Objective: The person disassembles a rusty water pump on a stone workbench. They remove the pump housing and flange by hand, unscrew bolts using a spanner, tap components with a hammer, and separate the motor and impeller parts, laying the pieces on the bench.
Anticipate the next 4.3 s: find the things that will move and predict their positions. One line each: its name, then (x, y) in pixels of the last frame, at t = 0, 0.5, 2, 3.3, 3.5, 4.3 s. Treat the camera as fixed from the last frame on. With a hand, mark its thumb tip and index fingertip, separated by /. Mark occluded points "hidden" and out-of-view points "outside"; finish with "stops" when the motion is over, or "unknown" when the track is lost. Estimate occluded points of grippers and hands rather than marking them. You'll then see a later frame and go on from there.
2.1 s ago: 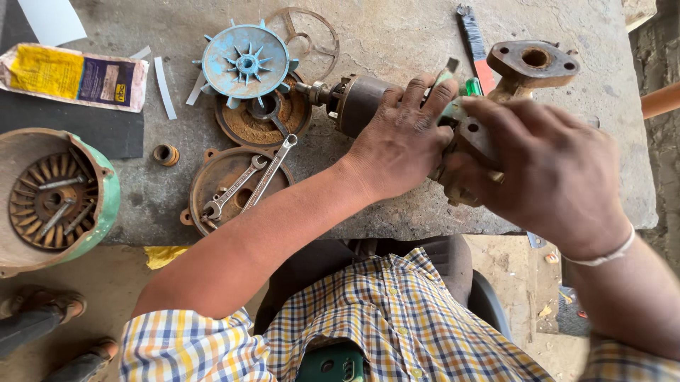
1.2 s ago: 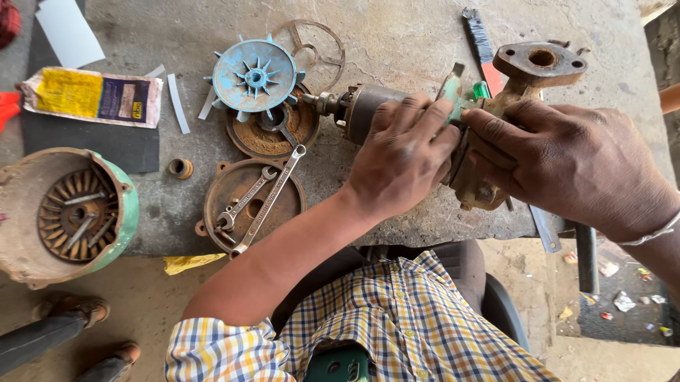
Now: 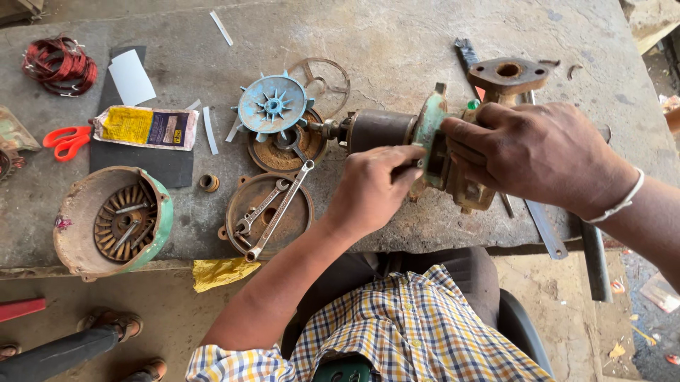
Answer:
left hand: (421, 170)/(423, 151) (432, 146)/(423, 135) (438, 151)/(447, 122) (437, 155)/(438, 136) (436, 149)/(442, 124) (436, 152)/(437, 141)

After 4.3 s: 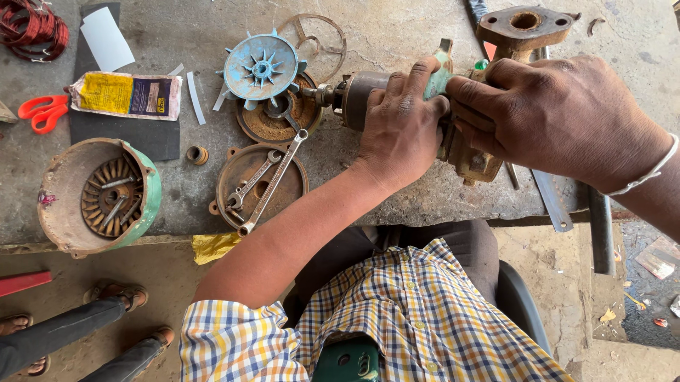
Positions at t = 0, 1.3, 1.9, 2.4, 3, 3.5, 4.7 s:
rusty green water pump with rotor: (446, 108) (447, 107) (440, 105) (432, 102) (444, 132) (461, 143) (482, 131)
left hand: (437, 117)/(438, 104) (438, 120)/(432, 111) (421, 102)/(409, 94) (587, 153)/(560, 126) (528, 169)/(510, 164) (505, 224)/(577, 222) (489, 137)/(478, 93)
right hand: (458, 128)/(457, 83) (458, 130)/(454, 83) (454, 132)/(446, 67) (602, 173)/(584, 165) (520, 62)/(507, 55) (564, 132)/(535, 129) (523, 186)/(514, 177)

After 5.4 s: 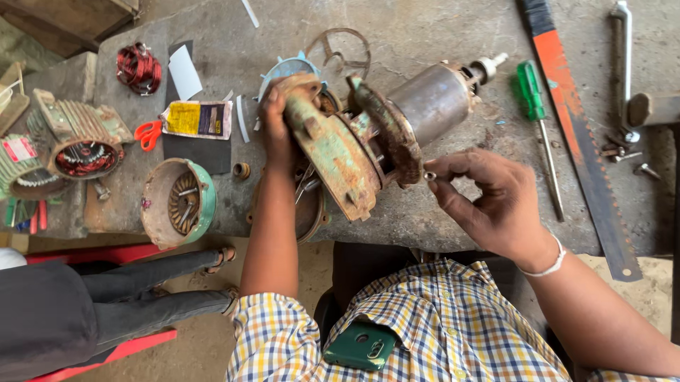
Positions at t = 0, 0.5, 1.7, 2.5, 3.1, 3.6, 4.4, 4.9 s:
rusty green water pump with rotor: (377, 133) (363, 125) stops
right hand: (436, 185)/(434, 169) (378, 164)/(365, 143) (376, 169)/(367, 146) (371, 170)/(359, 143) (376, 171)/(366, 146) (374, 165)/(369, 147) (367, 169)/(361, 140) (366, 164)/(364, 140)

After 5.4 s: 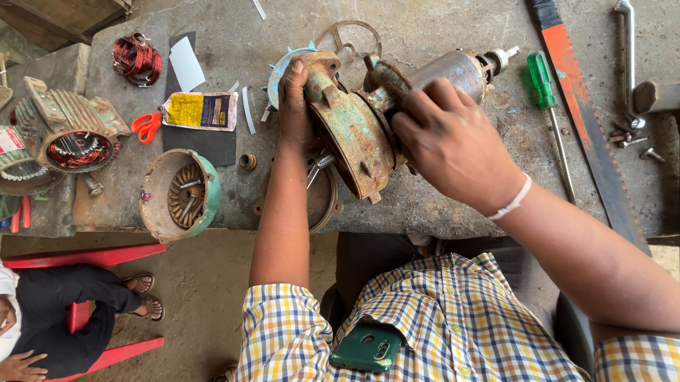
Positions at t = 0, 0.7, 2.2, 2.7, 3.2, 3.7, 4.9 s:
small steel nut: hidden (429, 126) hidden hidden hidden hidden (397, 132)
right hand: (403, 140)/(403, 125) (435, 138)/(426, 120) (405, 154)/(400, 126) (405, 143)/(402, 124) (405, 150)/(395, 123) stops

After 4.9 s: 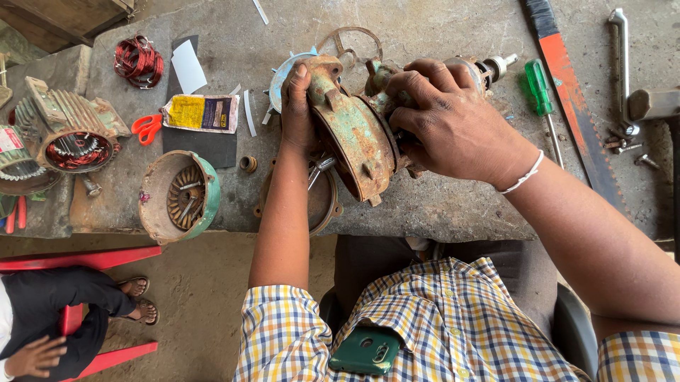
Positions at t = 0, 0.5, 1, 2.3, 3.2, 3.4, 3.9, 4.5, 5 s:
short steel spanner: hidden hidden hidden hidden (293, 182) (292, 182) (278, 175) (435, 222) (439, 162)
left hand: (299, 67)/(327, 66) (301, 67)/(327, 65) (301, 66)/(327, 63) (300, 66)/(328, 62) (271, 174)/(267, 160) (275, 201)/(274, 189) (259, 193)/(264, 177) (382, 211)/(401, 203) (395, 151)/(406, 121)
right hand: (406, 150)/(397, 123) (409, 150)/(393, 115) (409, 156)/(398, 126) (404, 148)/(397, 128) (419, 135)/(407, 116) (419, 135)/(411, 111) (418, 144)/(398, 112) (454, 238)/(447, 222) (456, 175)/(460, 170)

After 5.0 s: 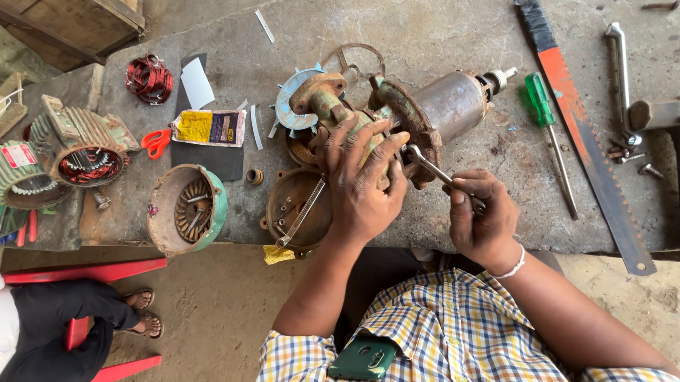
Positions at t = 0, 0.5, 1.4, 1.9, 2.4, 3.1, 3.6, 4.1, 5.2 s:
rusty green water pump with rotor: (391, 125) (389, 125) (387, 128) (387, 128) (387, 128) (417, 126) (414, 149) (469, 167) (470, 167)
short steel spanner: (442, 175) (432, 161) (437, 174) (449, 160) (431, 120) (407, 68) (450, 100) (543, 159) (556, 246)
small steel nut: hidden hidden hidden hidden hidden (238, 201) (285, 124) hidden hidden
left hand: (399, 164)/(409, 137) (395, 161)/(400, 133) (271, 179)/(261, 160) (276, 210)/(273, 198) (285, 220)/(279, 217) (236, 204)/(233, 192) (277, 137)/(277, 118) (439, 114)/(445, 100) (373, 140)/(395, 138)
right hand: (458, 187)/(463, 182) (430, 165)/(444, 154) (440, 183)/(453, 177) (449, 169)/(454, 158) (441, 27)/(446, 46) (389, 76)/(414, 83) (431, 95)/(435, 95) (545, 150)/(525, 142) (512, 253)/(575, 190)

